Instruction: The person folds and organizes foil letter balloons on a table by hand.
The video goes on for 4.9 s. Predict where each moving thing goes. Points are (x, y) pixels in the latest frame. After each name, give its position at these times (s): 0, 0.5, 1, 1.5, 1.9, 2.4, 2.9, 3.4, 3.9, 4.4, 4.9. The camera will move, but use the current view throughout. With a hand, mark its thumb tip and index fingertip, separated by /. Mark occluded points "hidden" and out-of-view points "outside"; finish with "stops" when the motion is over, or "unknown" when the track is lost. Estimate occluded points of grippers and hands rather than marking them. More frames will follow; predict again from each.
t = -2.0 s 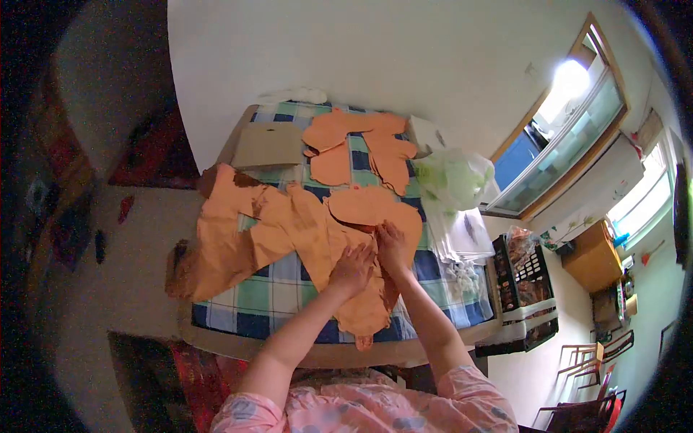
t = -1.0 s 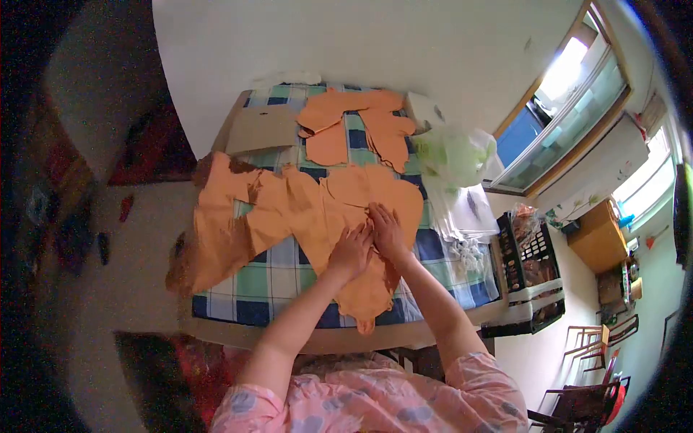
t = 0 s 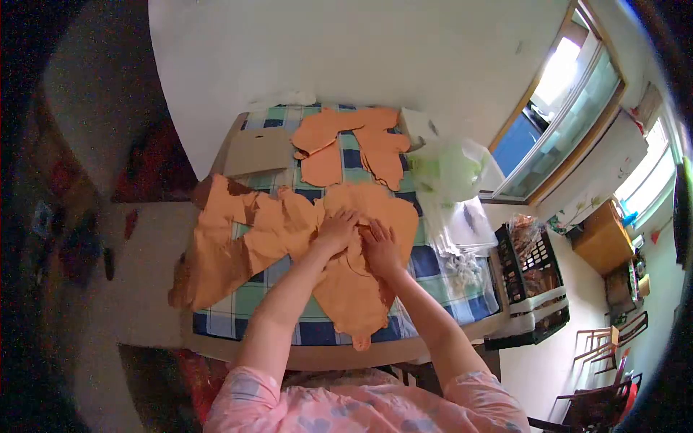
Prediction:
left hand: (352, 227)/(356, 212) (354, 223)/(355, 217) (361, 220)/(368, 210) (362, 225)/(367, 215) (353, 224)/(358, 216) (361, 218)/(362, 209) (360, 213)/(359, 196) (360, 235)/(358, 218) (359, 238)/(356, 221) (359, 236)/(356, 218) (366, 217)/(366, 205)
right hand: (367, 246)/(364, 227) (368, 249)/(365, 227) (368, 246)/(370, 221) (370, 242)/(374, 221) (368, 244)/(371, 222) (369, 245)/(368, 225) (369, 244)/(368, 225) (381, 219)/(384, 207) (365, 177)/(375, 181) (367, 235)/(363, 216) (364, 245)/(359, 221)

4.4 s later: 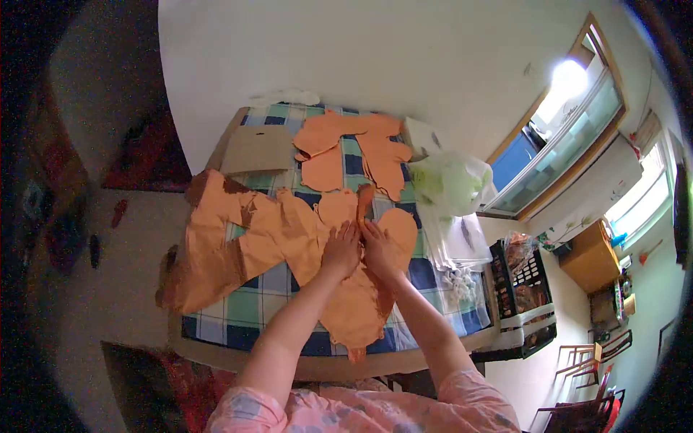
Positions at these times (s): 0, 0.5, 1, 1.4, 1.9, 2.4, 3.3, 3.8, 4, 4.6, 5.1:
left hand: (359, 245)/(356, 227) (368, 227)/(368, 215) (343, 208)/(339, 196) (304, 267)/(302, 251) (355, 247)/(355, 228) (359, 249)/(358, 231) (359, 249)/(358, 232) (357, 249)/(357, 232) (356, 249)/(357, 232) (371, 255)/(371, 248) (361, 243)/(362, 227)
right hand: (367, 245)/(364, 226) (363, 255)/(360, 230) (363, 249)/(364, 229) (365, 249)/(367, 228) (368, 249)/(369, 228) (406, 253)/(418, 243) (389, 241)/(404, 216) (374, 264)/(376, 243) (369, 266)/(371, 247) stops

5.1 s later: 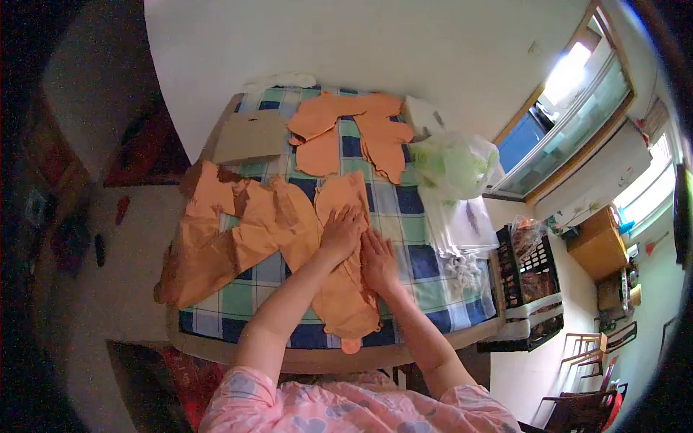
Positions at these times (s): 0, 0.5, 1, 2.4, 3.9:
left hand: (359, 229)/(360, 212) (361, 225)/(362, 210) (361, 225)/(358, 207) (359, 222)/(359, 207) (342, 255)/(337, 245)
right hand: (366, 255)/(366, 234) (365, 254)/(365, 235) (368, 220)/(366, 203) (395, 341)/(384, 337) (359, 264)/(363, 241)

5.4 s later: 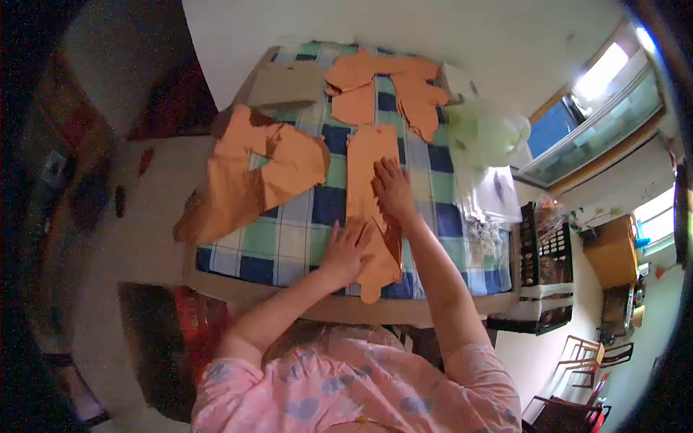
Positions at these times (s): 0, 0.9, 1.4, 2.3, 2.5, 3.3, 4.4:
rose-gold foil letter balloon: (374, 209) (375, 205) (376, 210) (376, 180) stops
brown cardboard sheet: (288, 83) (288, 83) (288, 83) (288, 81) (289, 83) (340, 141) (370, 221)
left hand: (370, 254)/(369, 230) (350, 178)/(349, 161) (352, 245)/(354, 215) (291, 108)/(296, 99) (286, 110)/(290, 103) (349, 183)/(359, 177) (357, 240)/(360, 216)
right hand: (376, 181)/(379, 163) (377, 178)/(380, 159) (375, 181)/(378, 164) (411, 178)/(413, 166) (411, 179)/(412, 168) (403, 163)/(404, 149) (396, 235)/(400, 213)

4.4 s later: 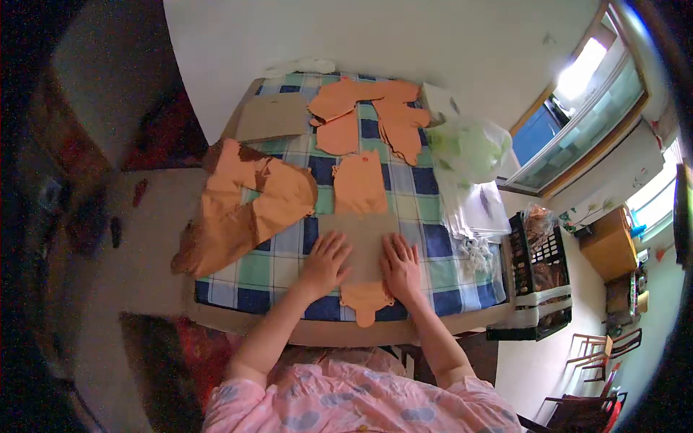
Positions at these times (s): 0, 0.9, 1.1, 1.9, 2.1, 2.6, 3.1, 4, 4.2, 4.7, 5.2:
rose-gold foil letter balloon: (362, 208) (354, 201) (356, 198) (354, 200) (355, 200) (358, 199) (359, 203) (370, 261) (372, 265) (370, 266) (364, 269)
left hand: (348, 267)/(349, 244) (364, 225)/(366, 203) (366, 219)/(368, 198) (369, 222)/(370, 201) (370, 222)/(370, 201) (367, 223)/(370, 202) (364, 274)/(367, 254) (358, 279)/(359, 264) (358, 279)/(360, 263) (359, 281)/(360, 259) (354, 273)/(353, 251)
right hand: (385, 259)/(387, 239) (378, 216)/(377, 198) (379, 218)/(377, 200) (381, 214)/(380, 197) (383, 209)/(379, 194) (378, 183)/(387, 187) (374, 192)/(385, 193) (400, 245)/(398, 237) (411, 233)/(403, 224) (384, 236)/(379, 219) (377, 251)/(381, 230)

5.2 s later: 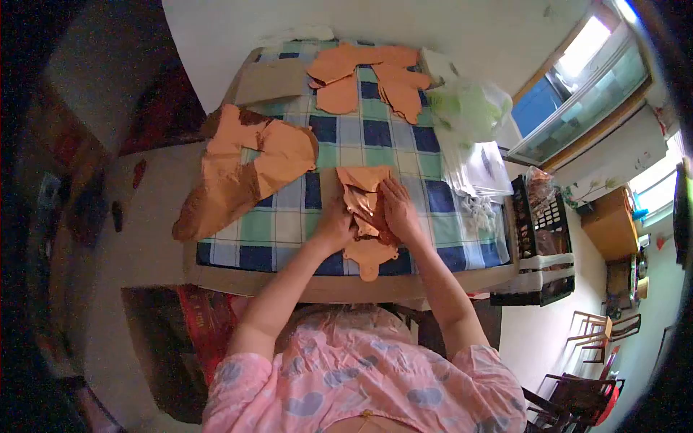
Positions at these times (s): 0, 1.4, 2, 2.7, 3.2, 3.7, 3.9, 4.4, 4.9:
left hand: (356, 227)/(355, 205) (356, 199)/(351, 180) (359, 197)/(352, 175) (359, 199)/(351, 175) (358, 199)/(350, 174) (362, 198)/(352, 174) (337, 181)/(334, 165) (338, 169)/(339, 165) (376, 206)/(372, 181)
right hand: (380, 205)/(383, 184) (392, 194)/(398, 192) (390, 201)/(400, 191) (390, 208)/(400, 200) (390, 210)/(398, 202) (390, 215)/(382, 173) (392, 223)/(380, 178) (393, 221)/(377, 180) (393, 216)/(379, 185)

